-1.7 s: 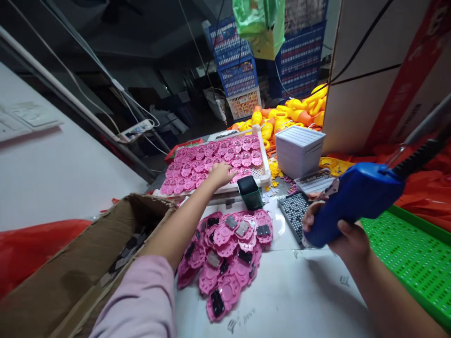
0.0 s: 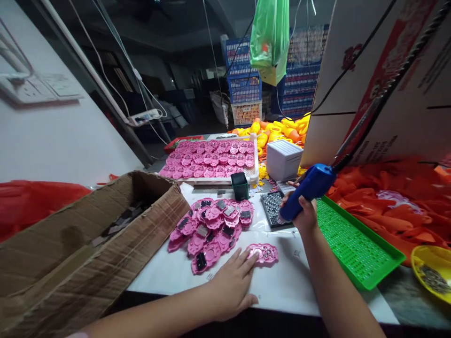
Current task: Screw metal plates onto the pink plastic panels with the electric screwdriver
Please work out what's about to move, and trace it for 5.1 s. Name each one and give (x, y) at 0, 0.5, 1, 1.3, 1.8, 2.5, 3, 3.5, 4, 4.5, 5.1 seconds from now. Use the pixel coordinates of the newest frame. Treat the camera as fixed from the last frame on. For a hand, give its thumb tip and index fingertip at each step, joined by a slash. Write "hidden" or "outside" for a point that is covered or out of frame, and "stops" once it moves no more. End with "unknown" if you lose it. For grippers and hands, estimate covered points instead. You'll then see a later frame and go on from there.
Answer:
blue electric screwdriver: (307, 192) (311, 192) (320, 185) (315, 186) (311, 187) (314, 183) (313, 184) (312, 185) (308, 186) stops
small dark metal plate: hidden hidden (221, 194) (219, 177) (249, 220) (268, 255) (268, 254) (271, 256) stops
left hand: (258, 301)/(257, 265) (230, 201)/(229, 202) (221, 196)/(222, 195) (217, 180)/(219, 176) (249, 221)/(249, 215) (267, 251)/(271, 251) (277, 257)/(266, 256) (271, 260)/(273, 263) (273, 258)/(273, 257) (274, 256)/(274, 259) (273, 257)/(272, 261)

